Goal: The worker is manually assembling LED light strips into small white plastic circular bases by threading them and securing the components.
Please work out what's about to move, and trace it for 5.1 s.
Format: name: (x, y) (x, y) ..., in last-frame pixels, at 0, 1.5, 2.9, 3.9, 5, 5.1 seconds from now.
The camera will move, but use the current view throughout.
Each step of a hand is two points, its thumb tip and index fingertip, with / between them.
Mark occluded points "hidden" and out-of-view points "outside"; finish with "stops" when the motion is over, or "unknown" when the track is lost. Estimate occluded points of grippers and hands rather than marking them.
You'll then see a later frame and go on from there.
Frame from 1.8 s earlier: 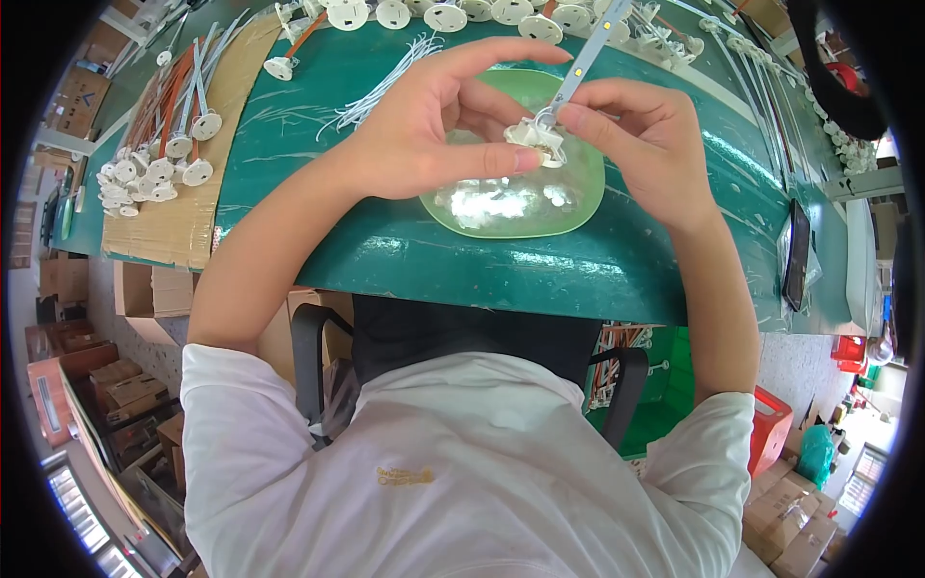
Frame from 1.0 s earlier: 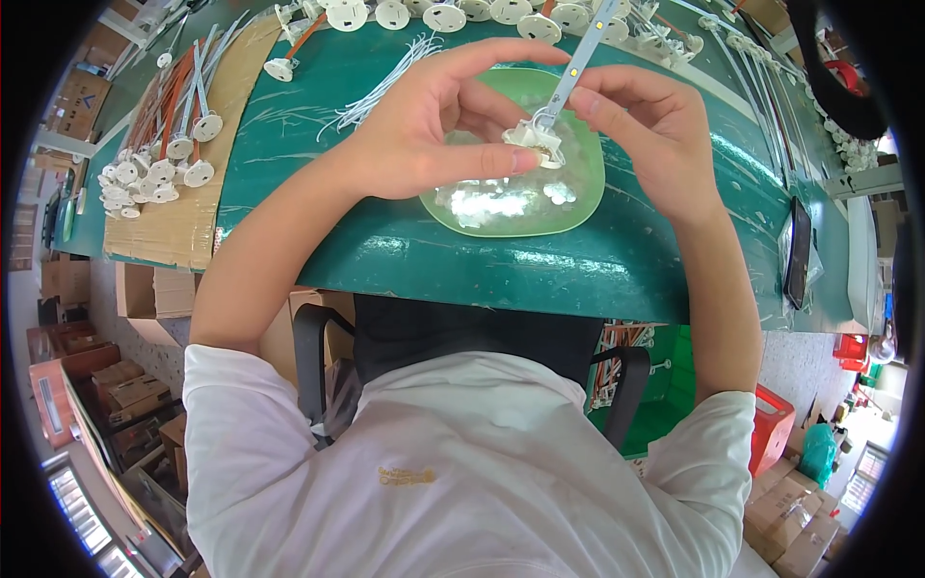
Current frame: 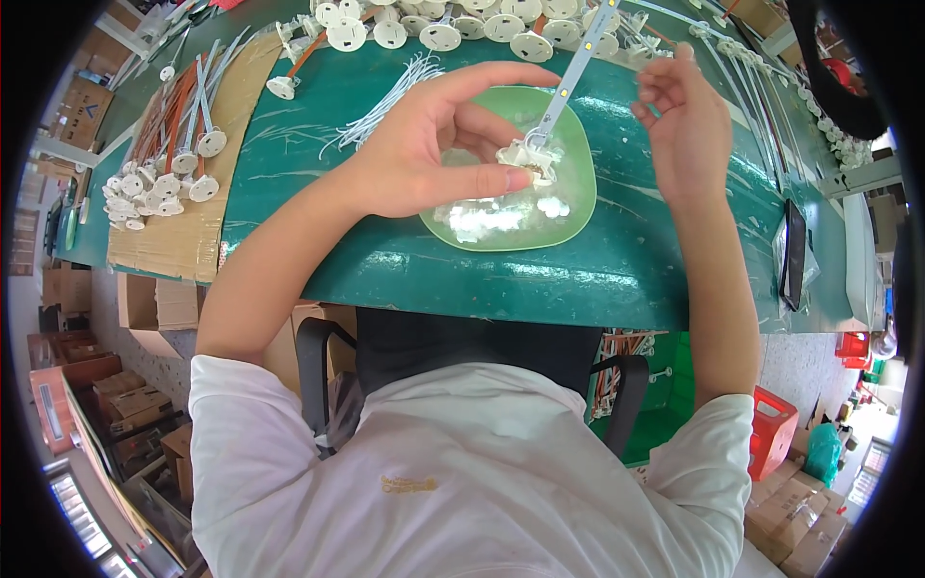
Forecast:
LED strip with white round base: (565, 91) (561, 99) (565, 104) (564, 96) (550, 115) (551, 117)
left hand: (518, 186)/(546, 82) (520, 169)/(525, 128) (517, 185)/(530, 142) (519, 170)/(530, 126) (490, 142)/(508, 123) (493, 145)/(511, 125)
right hand: (676, 60)/(656, 55) (602, 86)/(587, 78) (593, 98)/(596, 88) (599, 103)/(605, 92) (574, 122)/(574, 105) (576, 123)/(576, 106)

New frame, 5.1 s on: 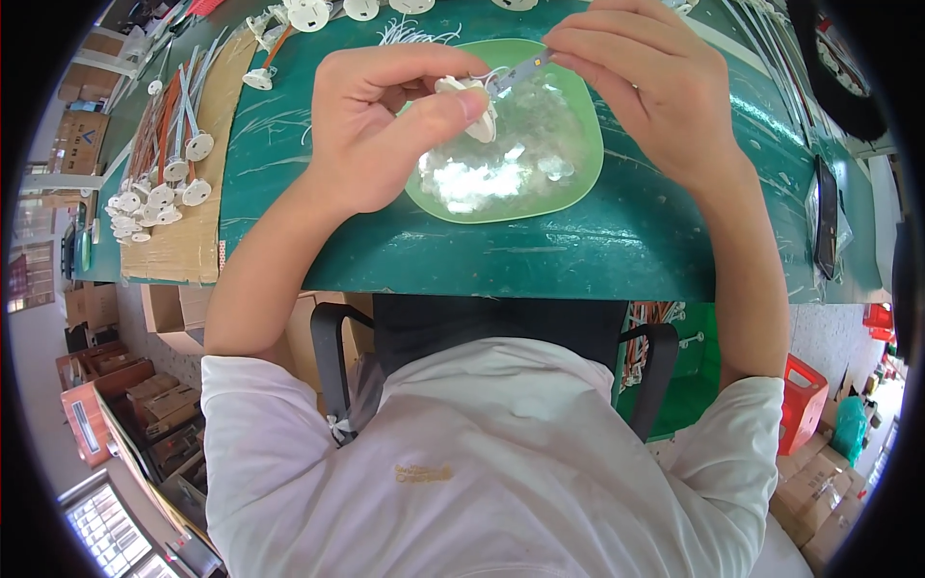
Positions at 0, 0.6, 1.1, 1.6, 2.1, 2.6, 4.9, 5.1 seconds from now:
LED strip with white round base: (536, 62) (539, 61) (540, 67) (538, 73) (576, 32) (583, 17) (541, 88) (554, 74)
left hand: (472, 102)/(492, 77) (470, 98)/(490, 75) (470, 110)/(491, 82) (474, 113)/(490, 90) (448, 95)/(470, 73) (444, 109)/(481, 78) (522, 112)/(546, 102) (517, 110)/(554, 80)
right hand: (568, 67)/(565, 47) (576, 61)/(573, 46) (580, 80)/(576, 52) (573, 72)/(573, 51) (624, 3)/outside (603, 3)/(590, 28) (572, 74)/(552, 79) (582, 59)/(561, 65)

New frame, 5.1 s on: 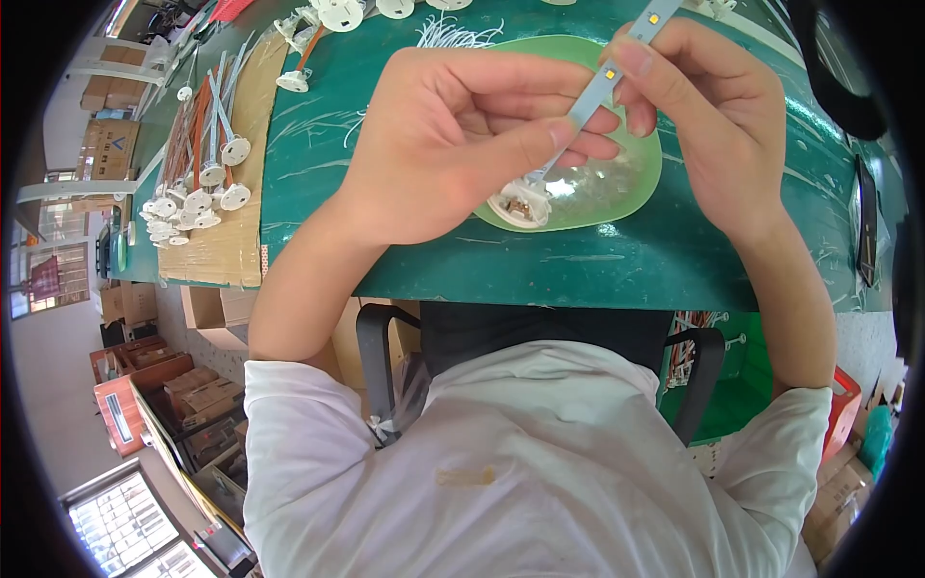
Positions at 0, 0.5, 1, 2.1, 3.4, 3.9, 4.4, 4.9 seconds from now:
LED strip with white round base: (610, 75) (594, 79) (588, 102) (601, 98) (594, 99) (608, 95) (597, 101) (592, 104)
left hand: (575, 114)/(610, 81) (584, 100)/(589, 106) (578, 129)/(565, 131) (590, 104)/(593, 112) (563, 117)/(586, 100) (579, 151)/(625, 104) (572, 132)/(624, 103) (568, 123)/(596, 101)
right hand: (638, 59)/(615, 64) (622, 78)/(601, 79) (621, 90)/(601, 90) (629, 79)/(609, 77) (619, 91)/(603, 93) (631, 81)/(612, 77) (626, 87)/(606, 85) (616, 94)/(600, 92)

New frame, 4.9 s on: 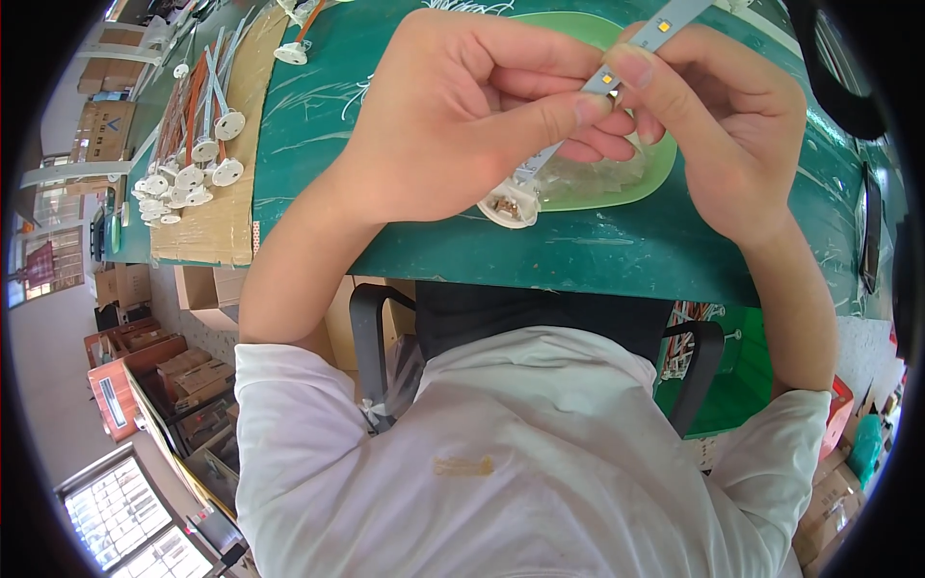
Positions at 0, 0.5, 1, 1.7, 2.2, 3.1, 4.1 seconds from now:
LED strip with white round base: (608, 79) (599, 78) (631, 74) (627, 70) (626, 49) (624, 57) (618, 64)
left hand: (583, 98)/(611, 78) (566, 103)/(583, 80) (576, 91)/(601, 79) (580, 103)/(608, 108) (585, 78)/(618, 56) (572, 75)/(595, 56) (566, 85)/(590, 57)
right hand: (635, 70)/(618, 68) (616, 54)/(628, 89) (648, 59)/(675, 109) (642, 49)/(664, 103) (657, 46)/(632, 36) (658, 59)/(635, 36) (651, 69)/(631, 42)

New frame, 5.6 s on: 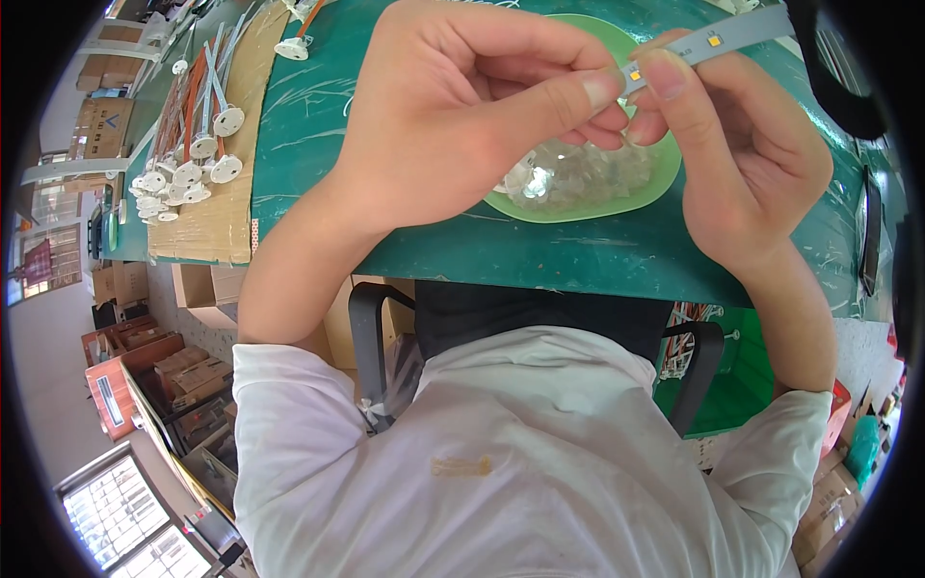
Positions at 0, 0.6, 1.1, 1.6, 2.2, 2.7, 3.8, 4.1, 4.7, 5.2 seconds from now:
LED strip with white round base: (634, 75) (632, 73) (624, 75) (632, 51) (653, 50) (653, 55) (648, 57) (646, 63) (651, 74) (644, 71)
left hand: (595, 95)/(631, 83) (580, 91)/(610, 69) (578, 51)/(616, 72) (527, 28)/(592, 39) (575, 87)/(615, 57) (575, 92)/(610, 60) (562, 83)/(606, 60) (589, 89)/(631, 58) (600, 95)/(628, 78) (583, 93)/(621, 71)
right hand: (670, 75)/(653, 51) (665, 74)/(644, 47) (658, 72)/(636, 54) (660, 6)/(652, 48) (682, 27)/(696, 80) (667, 31)/(685, 86) (663, 46)/(677, 111) (663, 26)/(673, 98) (698, 80)/(665, 55) (685, 72)/(650, 51)

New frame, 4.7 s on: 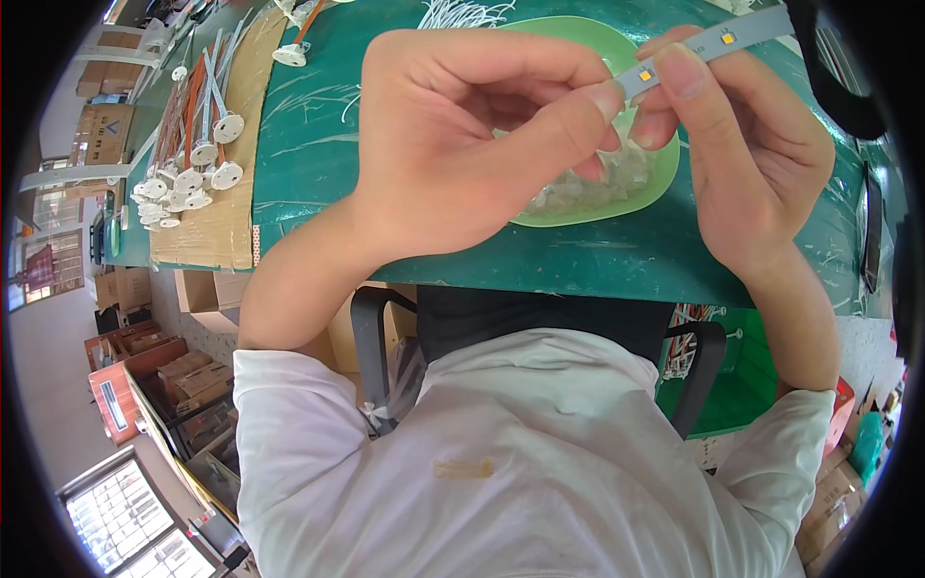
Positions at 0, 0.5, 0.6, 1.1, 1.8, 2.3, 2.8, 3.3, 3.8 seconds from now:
LED strip with white round base: (645, 75) (638, 72) (638, 71) (640, 77) (639, 78) (639, 84) (640, 71) (651, 69) (631, 61)
left hand: (593, 97)/(622, 80) (576, 95)/(615, 73) (567, 95)/(616, 72) (585, 97)/(613, 80) (569, 101)/(612, 69) (557, 89)/(616, 86) (546, 107)/(606, 73) (570, 98)/(619, 62) (394, 26)/(433, 17)
right hand: (692, 80)/(659, 55) (680, 72)/(644, 51) (679, 69)/(643, 47) (689, 80)/(653, 56) (691, 88)/(658, 64) (690, 89)/(654, 60) (692, 80)/(657, 52) (693, 79)/(659, 51) (678, 64)/(636, 41)

